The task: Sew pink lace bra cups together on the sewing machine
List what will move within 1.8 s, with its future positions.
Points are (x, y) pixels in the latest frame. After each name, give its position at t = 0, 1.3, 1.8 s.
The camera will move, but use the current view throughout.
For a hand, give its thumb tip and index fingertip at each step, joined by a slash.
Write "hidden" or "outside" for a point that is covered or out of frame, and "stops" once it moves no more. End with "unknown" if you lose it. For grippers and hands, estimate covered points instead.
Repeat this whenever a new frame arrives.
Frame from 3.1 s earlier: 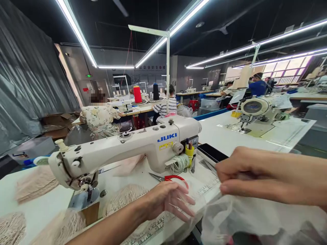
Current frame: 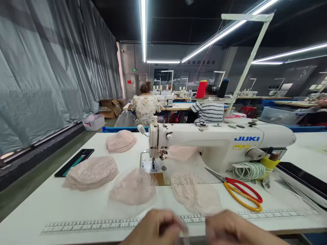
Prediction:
pink lace bra cup piece: (133, 187) (137, 193) (136, 206)
sheer pale pink mesh lining piece: (192, 216) (163, 196) (149, 200)
left hand: (180, 204)/(183, 207) (140, 206)/(139, 207) (143, 183)/(144, 178)
right hand: (202, 220)/(216, 231) (178, 201)/(172, 189) (152, 182)/(153, 182)

